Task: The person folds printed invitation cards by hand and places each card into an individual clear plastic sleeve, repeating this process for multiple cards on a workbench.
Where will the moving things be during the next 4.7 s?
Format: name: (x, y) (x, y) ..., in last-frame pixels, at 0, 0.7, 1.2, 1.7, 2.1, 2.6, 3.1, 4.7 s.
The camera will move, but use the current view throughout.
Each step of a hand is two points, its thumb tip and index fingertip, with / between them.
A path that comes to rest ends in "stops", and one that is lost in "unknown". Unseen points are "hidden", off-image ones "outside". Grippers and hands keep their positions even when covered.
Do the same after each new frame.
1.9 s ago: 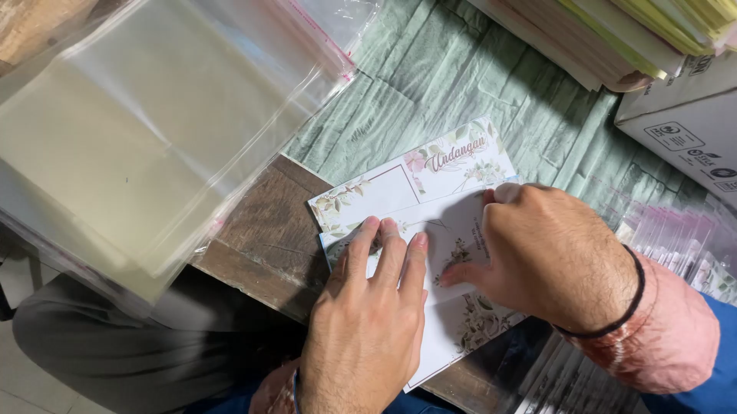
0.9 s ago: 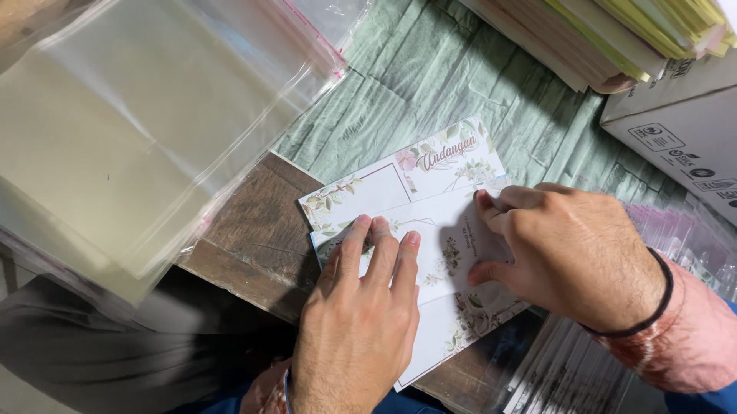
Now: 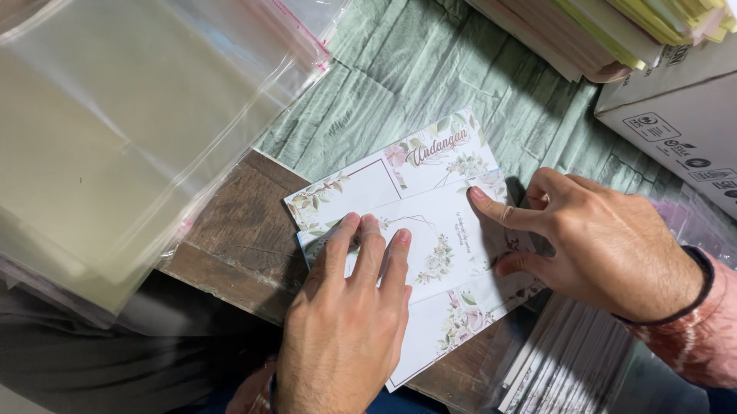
folded floral invitation card: (412, 244) (413, 240) (421, 253) (432, 277) (458, 300) (462, 304) (490, 259) (513, 224)
left hand: (410, 291)/(402, 233) (406, 282)/(402, 233) (404, 291)/(407, 238) (539, 251)/(529, 229) (559, 258)/(566, 244) (562, 264)/(585, 249) (463, 248)/(472, 221) (382, 266)/(384, 234)
right hand: (513, 274)/(469, 200) (505, 272)/(482, 190) (485, 231)/(494, 183) (537, 239)/(537, 214) (553, 254)/(564, 245) (557, 258)/(566, 251) (621, 202)/(639, 198) (680, 151)/(666, 161)

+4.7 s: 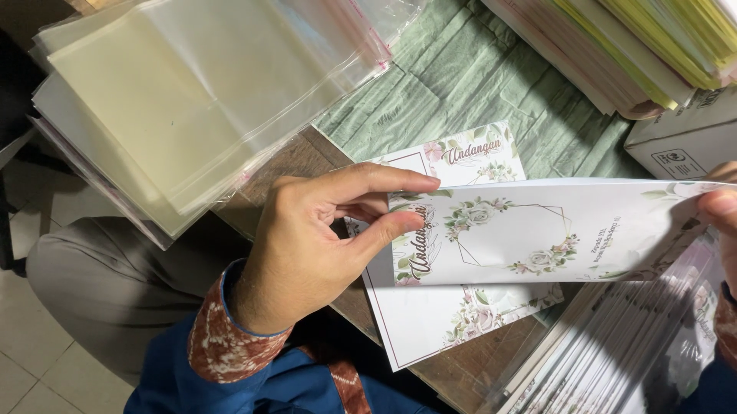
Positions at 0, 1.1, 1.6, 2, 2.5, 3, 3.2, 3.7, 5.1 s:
folded floral invitation card: (536, 232) (499, 234) (467, 246) (454, 248) (469, 218) (479, 258) (496, 265) (500, 289) (508, 272)
left hand: (421, 218)/(428, 190) (399, 197)/(406, 181) (380, 208)/(395, 191) (338, 214)/(382, 190) (364, 183)/(368, 168) (469, 241)/(482, 217) (458, 240)/(499, 207) (515, 260)/(571, 246) (474, 241)/(470, 233)
right hand: (706, 196)/(692, 206) (641, 202)/(654, 206) (563, 224)/(551, 191) (532, 231)/(507, 213) (569, 210)/(547, 176) (595, 238)/(603, 186) (608, 244)/(622, 200) (595, 257)/(587, 239) (611, 228)/(620, 251)

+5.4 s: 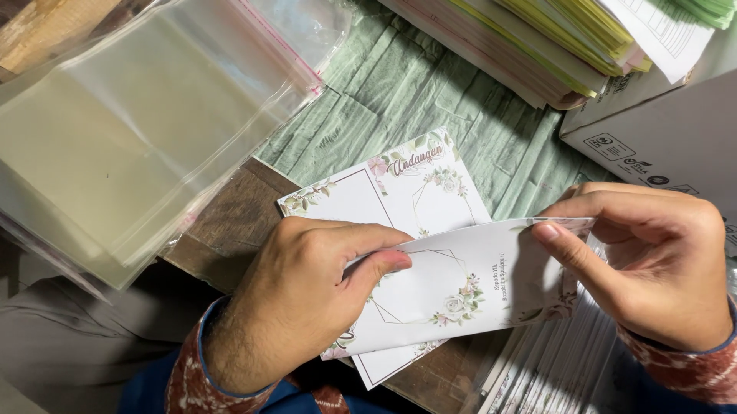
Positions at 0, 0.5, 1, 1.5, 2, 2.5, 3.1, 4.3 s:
folded floral invitation card: (447, 287) (442, 289) (440, 292) (430, 300) (424, 299) (425, 298) (426, 298) (445, 264)
left hand: (406, 255)/(407, 249) (400, 255)/(400, 247) (398, 259)/(398, 251) (383, 260)/(389, 258) (380, 260)/(384, 255) (382, 258)/(387, 254) (384, 259)/(389, 255) (362, 246)/(365, 218)
right hand: (534, 222)/(543, 242) (532, 230)/(545, 236) (531, 232)/(545, 241) (525, 241)/(535, 250) (513, 249)/(518, 258) (514, 251)/(515, 255) (515, 248)/(514, 254) (549, 213)/(547, 211)

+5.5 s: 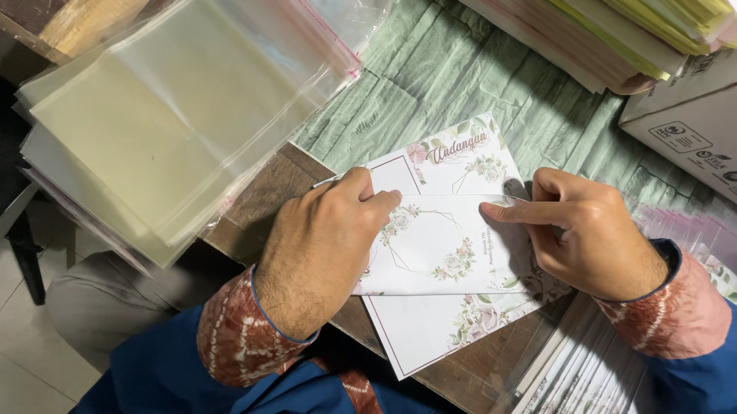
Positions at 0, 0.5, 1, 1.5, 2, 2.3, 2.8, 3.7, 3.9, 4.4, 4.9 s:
left hand: (363, 217)/(384, 211) (382, 228)/(409, 219) (410, 252)/(402, 224) (405, 273)/(402, 215) (393, 293)/(404, 215) (369, 291)/(402, 216) (346, 284)/(394, 222) (342, 271)/(396, 224) (350, 282)/(396, 223) (404, 285)/(387, 250) (348, 297)/(398, 232)
right hand: (519, 213)/(485, 208) (539, 217)/(489, 211) (453, 273)/(496, 242) (417, 290)/(499, 292) (426, 295)/(508, 267) (428, 296)/(503, 249) (425, 302)/(507, 267) (442, 297)/(508, 263) (484, 284)/(514, 252) (503, 288)/(486, 224) (528, 289)/(482, 222)

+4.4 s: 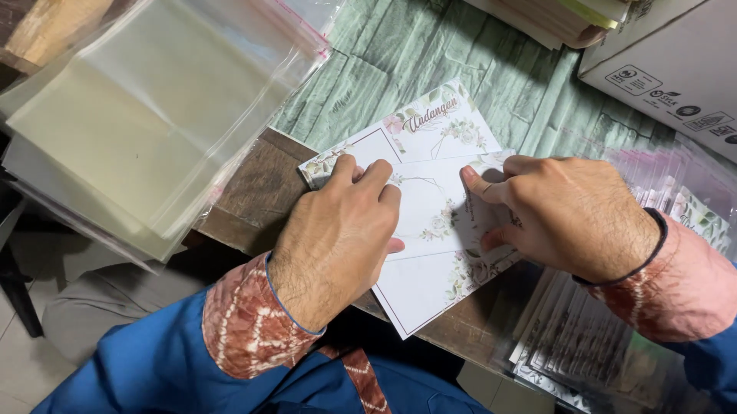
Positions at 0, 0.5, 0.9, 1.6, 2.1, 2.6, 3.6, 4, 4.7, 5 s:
folded floral invitation card: (423, 210) (424, 209) (423, 209) (412, 207) (424, 210) (425, 209) (503, 206) (537, 176) (506, 191) (506, 181)
clear plastic sleeve: hidden hidden hidden hidden hidden hidden (118, 57) (203, 164) (391, 222) (417, 220)
left hand: (397, 246)/(377, 214) (346, 264)/(385, 194) (342, 266)/(383, 195) (332, 260)/(385, 189) (338, 261)/(386, 189) (360, 322)/(390, 199) (328, 235)/(246, 50) (209, 198)/(242, 145) (435, 285)/(426, 260) (487, 387)/(496, 327)
right hand: (490, 238)/(467, 181) (513, 236)/(463, 180) (562, 189)/(463, 174) (424, 256)/(490, 212) (520, 237)/(470, 178) (523, 246)/(472, 171) (527, 205)/(513, 189) (565, 172)/(565, 125) (565, 161)/(513, 181) (523, 189)/(504, 183)

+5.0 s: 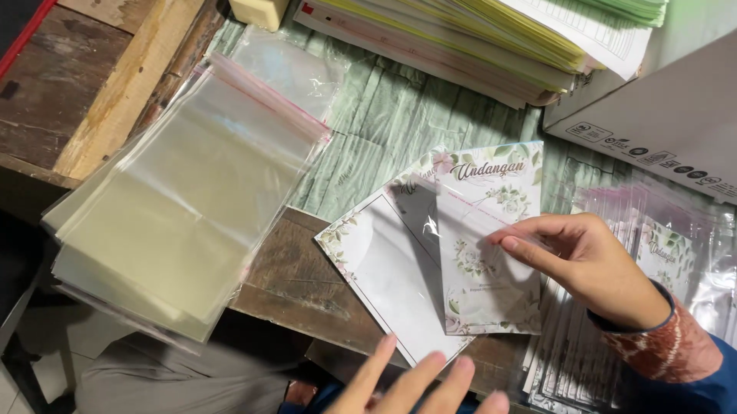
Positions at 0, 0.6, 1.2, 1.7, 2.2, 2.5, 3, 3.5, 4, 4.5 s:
folded floral invitation card: (491, 239) (490, 257) (495, 254) (502, 233) (501, 239) (502, 241) (506, 241) (525, 231) (599, 123) (588, 125)
clear plastic sleeve: (420, 287) (444, 311) (454, 318) (454, 322) (459, 321) (461, 323) (457, 324) (456, 324) (453, 330) (457, 340)
left hand: outside/(498, 386) (437, 235)/(444, 211) (442, 232)/(456, 205) (449, 223)/(457, 211) (451, 241)/(468, 200) (446, 241)/(460, 208) (443, 232)/(448, 229) (439, 238)/(442, 228) (450, 243)/(445, 238) (466, 244)/(459, 232)
right hand: (505, 247)/(489, 239) (502, 242)/(478, 259) (503, 249)/(481, 244) (502, 263)/(499, 225) (525, 231)/(507, 237) (519, 231)/(502, 241) (518, 236)/(504, 238) (538, 230)/(518, 223) (605, 155)/(613, 117) (587, 150)/(584, 110)

